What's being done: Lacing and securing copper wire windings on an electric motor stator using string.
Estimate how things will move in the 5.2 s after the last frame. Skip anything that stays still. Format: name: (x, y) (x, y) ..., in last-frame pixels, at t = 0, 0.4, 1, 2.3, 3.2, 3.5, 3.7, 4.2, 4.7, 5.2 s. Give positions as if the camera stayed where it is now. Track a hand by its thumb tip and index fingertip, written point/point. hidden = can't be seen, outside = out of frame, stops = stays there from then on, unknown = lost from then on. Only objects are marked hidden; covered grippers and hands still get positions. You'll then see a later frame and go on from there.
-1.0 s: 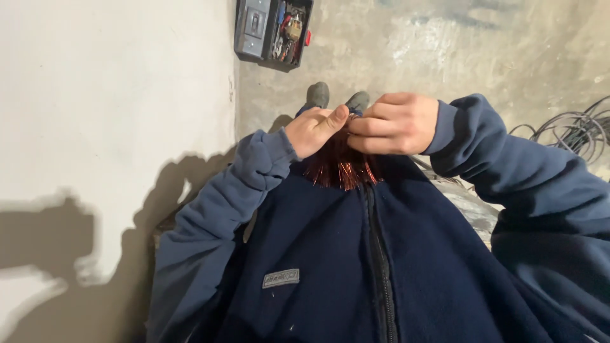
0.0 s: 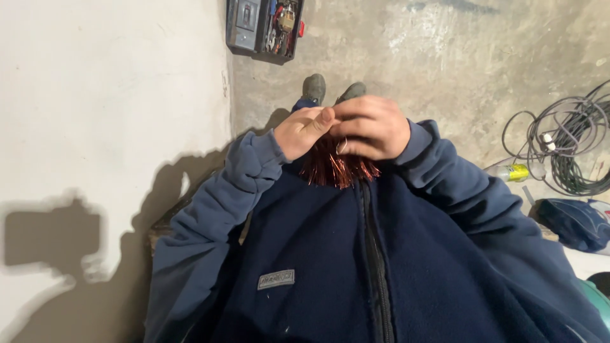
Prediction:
stator with copper wire windings: (337, 152) (329, 144) (328, 136) (340, 138) (344, 133) (342, 135) (347, 137) (339, 135) (342, 137) (343, 138)
white lacing string: (341, 146) (353, 98) (355, 94) hidden (352, 152) (364, 175) (371, 177) (367, 177) (368, 181) (363, 181)
left hand: (329, 113)/(341, 127) (309, 99)/(316, 98) (266, 133)/(268, 115) (338, 118)/(339, 124) (344, 144)/(346, 135) (345, 153)/(340, 139) (345, 165)/(344, 152) (337, 155)/(334, 112) (352, 177)/(345, 103) (355, 178)/(336, 104)
right hand: (338, 151)/(336, 129) (353, 111)/(349, 112) (358, 104)/(353, 110) (362, 143)/(361, 150) (364, 195)/(370, 196) (405, 198)/(387, 180) (368, 160)/(362, 141) (355, 163)/(353, 141) (359, 166)/(353, 146) (367, 169)/(368, 145)

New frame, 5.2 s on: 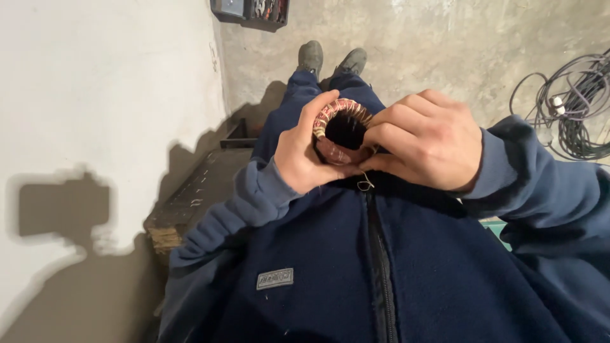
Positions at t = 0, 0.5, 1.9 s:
stator with copper wire windings: (343, 131) (342, 131) (360, 136)
white lacing string: (366, 181) (366, 162) (360, 122)
left hand: (357, 174)/(334, 92) (356, 172)/(331, 90) (360, 174)/(357, 95)
right hand: (370, 166)/(371, 141) (378, 162)/(369, 140) (327, 59)/(322, 54)

